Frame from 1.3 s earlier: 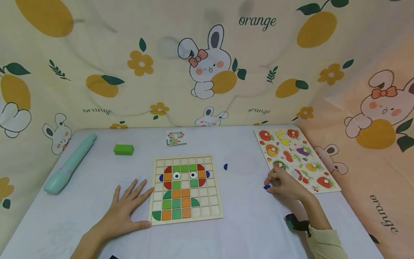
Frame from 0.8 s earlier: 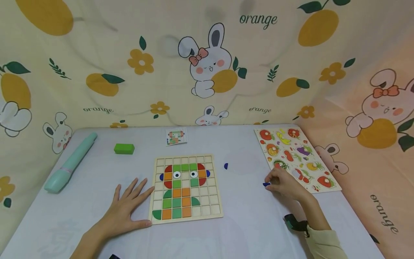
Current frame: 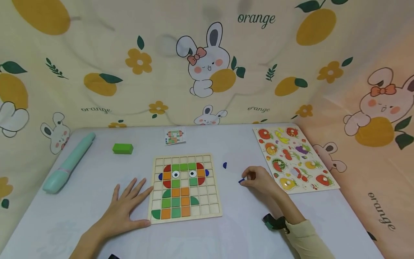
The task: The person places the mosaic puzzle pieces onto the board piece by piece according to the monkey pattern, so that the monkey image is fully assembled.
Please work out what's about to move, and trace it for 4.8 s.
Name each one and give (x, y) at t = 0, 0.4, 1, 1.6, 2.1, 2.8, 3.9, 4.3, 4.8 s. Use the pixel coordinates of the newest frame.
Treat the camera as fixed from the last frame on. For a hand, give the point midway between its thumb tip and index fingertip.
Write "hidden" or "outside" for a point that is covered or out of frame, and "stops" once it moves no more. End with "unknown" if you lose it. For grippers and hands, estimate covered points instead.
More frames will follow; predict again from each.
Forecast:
small blue semicircle puzzle piece: (241, 181) (242, 182) (208, 179) (163, 193) (156, 202) (155, 204) stops
right hand: (245, 181) (245, 182) (211, 180) (166, 195) (158, 203) (158, 206) (223, 170) (228, 166) (231, 167)

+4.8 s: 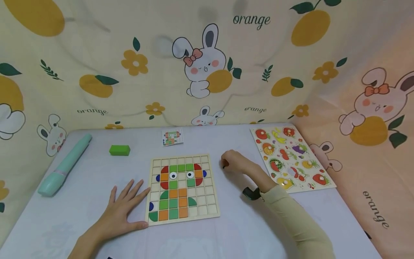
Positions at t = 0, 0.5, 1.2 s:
small blue semicircle puzzle piece: (223, 164) (194, 174) (154, 192)
right hand: (228, 167) (198, 175) (157, 192)

